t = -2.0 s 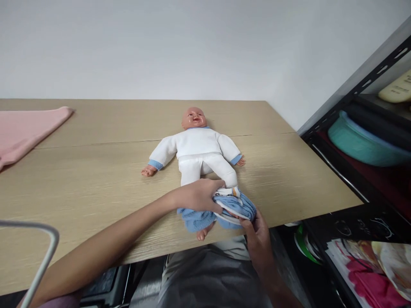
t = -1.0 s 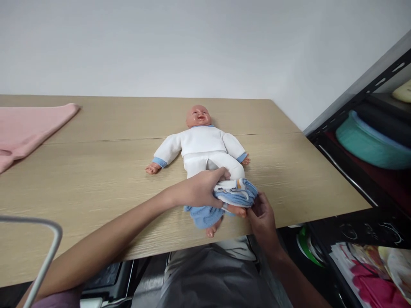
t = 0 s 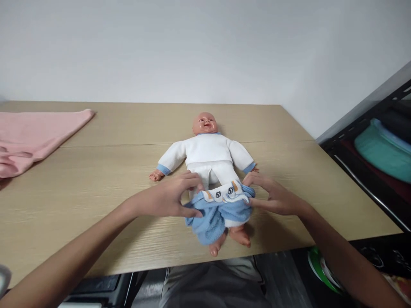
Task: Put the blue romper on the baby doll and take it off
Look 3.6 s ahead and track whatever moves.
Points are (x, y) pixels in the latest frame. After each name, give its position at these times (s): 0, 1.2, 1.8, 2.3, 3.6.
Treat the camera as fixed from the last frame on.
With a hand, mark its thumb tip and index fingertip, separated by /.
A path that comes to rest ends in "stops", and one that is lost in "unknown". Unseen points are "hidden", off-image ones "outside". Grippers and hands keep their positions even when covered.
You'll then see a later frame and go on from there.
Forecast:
blue romper: (219, 211) (215, 186) (214, 185) (214, 182) (213, 186)
left hand: (204, 215)/(203, 199) (193, 166)/(190, 168) (189, 167)/(186, 168) (187, 161)/(185, 165) (187, 166)/(182, 170)
right hand: (245, 200)/(243, 195) (228, 162)/(231, 167) (231, 164)/(228, 164) (232, 159)/(229, 157) (231, 161)/(231, 162)

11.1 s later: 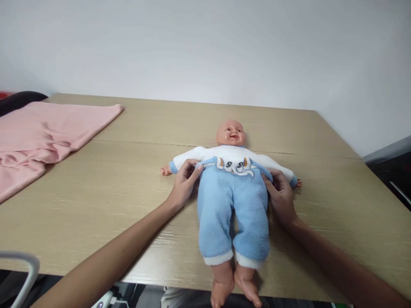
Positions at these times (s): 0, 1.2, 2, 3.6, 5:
left hand: (204, 165)/(201, 170) (199, 177)/(200, 175) (186, 165)/(188, 168) (207, 148)/(204, 150) (215, 141)/(214, 142)
right hand: (261, 177)/(264, 177) (199, 151)/(189, 146) (207, 158)/(206, 159) (219, 149)/(223, 154) (223, 147)/(226, 150)

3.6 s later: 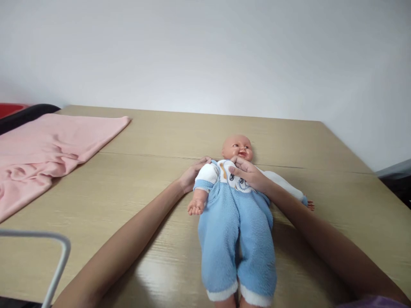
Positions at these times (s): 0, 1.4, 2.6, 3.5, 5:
left hand: (214, 163)/(210, 164) (221, 156)/(220, 156) (212, 182)/(219, 167) (257, 176)/(259, 169) (278, 183)/(270, 178)
right hand: (228, 167)/(231, 170) (232, 165)/(234, 166) (235, 171)/(243, 174) (292, 204)/(294, 188) (265, 196)/(264, 187)

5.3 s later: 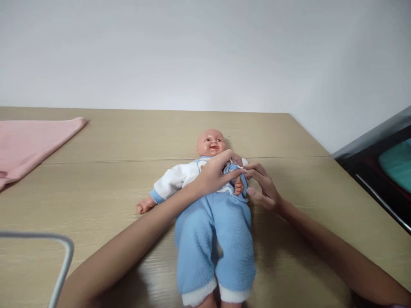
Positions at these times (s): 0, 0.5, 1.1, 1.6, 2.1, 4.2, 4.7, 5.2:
left hand: (247, 171)/(240, 167) (241, 172)/(235, 174) (241, 172)/(233, 175) (243, 173)/(235, 176) (244, 172)/(235, 174) (226, 161)/(224, 157) stops
right hand: (246, 189)/(242, 181) (248, 179)/(253, 188) (246, 189)/(253, 176) (246, 187)/(246, 172) (243, 172)/(241, 172) unknown

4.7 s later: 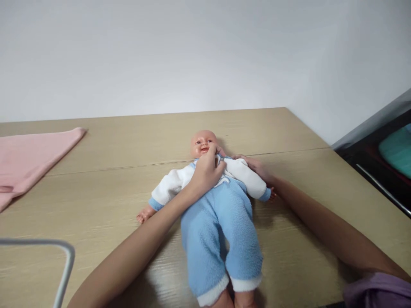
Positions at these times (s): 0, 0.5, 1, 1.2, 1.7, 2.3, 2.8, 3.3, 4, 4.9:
baby doll in white top: (215, 187) (214, 188) (215, 188) (215, 188) (216, 187) (216, 183) (216, 179) (214, 180) (214, 184) (205, 179)
blue romper: (220, 223) (220, 224) (221, 223) (221, 223) (221, 222) (221, 216) (220, 210) (219, 211) (219, 215) (208, 220)
left hand: (220, 163)/(223, 157) (223, 164)/(224, 158) (226, 162)/(226, 159) (227, 162)/(228, 160) (228, 162)/(228, 159) (229, 160)/(230, 156) (228, 157)/(229, 154) (248, 173)/(247, 159) (243, 163)/(243, 154) (190, 147)/(196, 148)
right hand: (237, 159)/(229, 161) (261, 165)/(259, 162) (247, 187)/(243, 188) (242, 189)/(246, 195) (239, 183)/(242, 178) (242, 183)/(241, 178) (254, 173)/(255, 165) (266, 176)/(267, 165) (251, 177)/(255, 156) (223, 190)/(216, 182)

